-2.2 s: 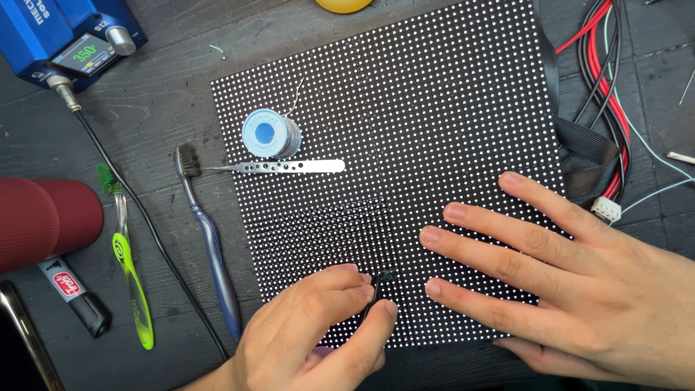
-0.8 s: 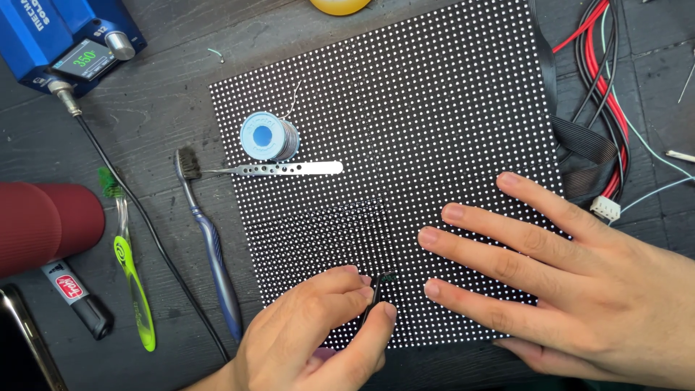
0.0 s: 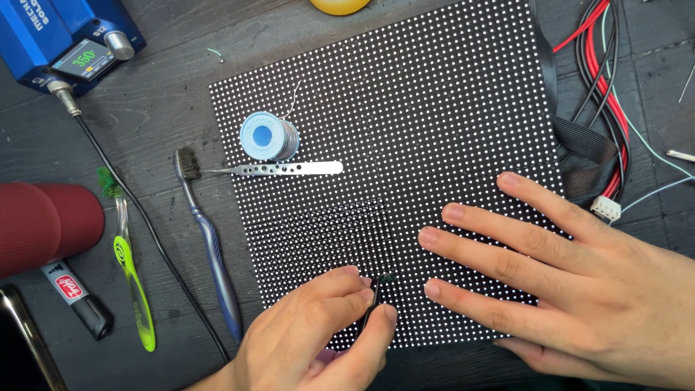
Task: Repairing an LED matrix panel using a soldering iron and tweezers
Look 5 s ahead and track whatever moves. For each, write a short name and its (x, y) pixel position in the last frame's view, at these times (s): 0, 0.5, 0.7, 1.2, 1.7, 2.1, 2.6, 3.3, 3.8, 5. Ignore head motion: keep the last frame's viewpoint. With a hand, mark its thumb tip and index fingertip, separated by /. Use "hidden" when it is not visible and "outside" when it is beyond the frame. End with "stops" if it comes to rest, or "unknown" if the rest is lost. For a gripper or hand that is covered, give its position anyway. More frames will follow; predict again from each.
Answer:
left hand: (388, 311)/(365, 296) (385, 314)/(374, 304) (384, 314)/(379, 307) (383, 323)/(381, 308) (381, 323)/(382, 307) (380, 328)/(385, 310) (380, 329)/(385, 309) (383, 327)/(385, 308) (377, 325)/(380, 313) (365, 319)/(378, 308)

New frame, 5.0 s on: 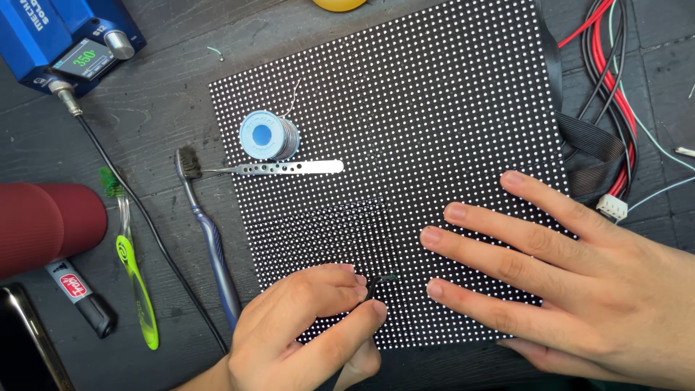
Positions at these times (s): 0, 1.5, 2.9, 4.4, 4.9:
left hand: (363, 320)/(377, 308) (368, 318)/(379, 308) (367, 319)/(376, 310) (379, 333)/(380, 308) (379, 334)/(383, 308)

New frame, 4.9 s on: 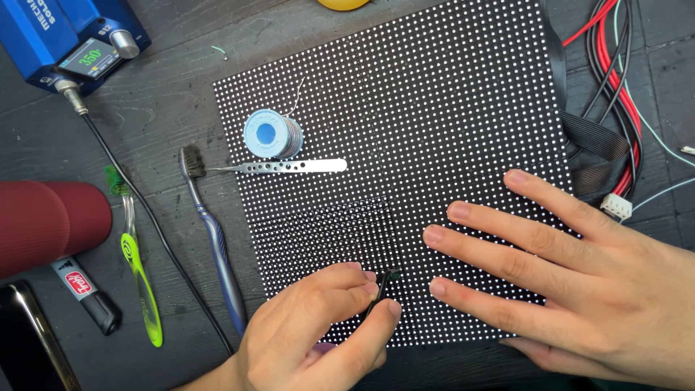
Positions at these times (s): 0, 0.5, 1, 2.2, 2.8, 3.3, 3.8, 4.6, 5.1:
left hand: (382, 330)/(386, 305) (382, 324)/(384, 305) (384, 323)/(385, 305) (387, 324)/(385, 306) (389, 316)/(386, 306) (390, 319)/(384, 308) (395, 312)/(375, 302) stops

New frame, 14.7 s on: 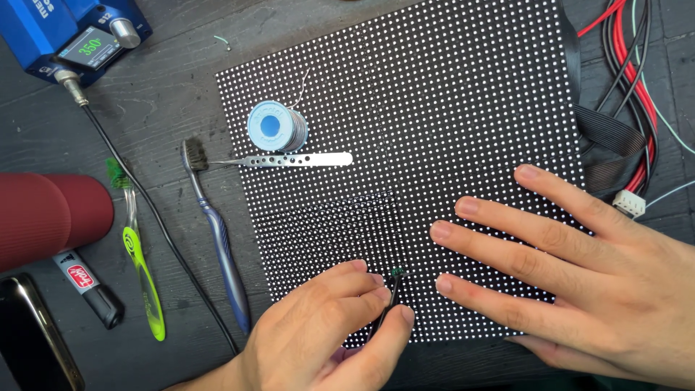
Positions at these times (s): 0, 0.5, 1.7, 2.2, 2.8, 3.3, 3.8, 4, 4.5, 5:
left hand: (406, 309)/(384, 299) (402, 308)/(383, 298) (404, 309)/(381, 297) (406, 309)/(384, 300) (406, 307)/(387, 304) (404, 309)/(382, 301) (405, 310)/(383, 301) (403, 314)/(381, 300) (405, 315)/(382, 302) (394, 314)/(388, 313)

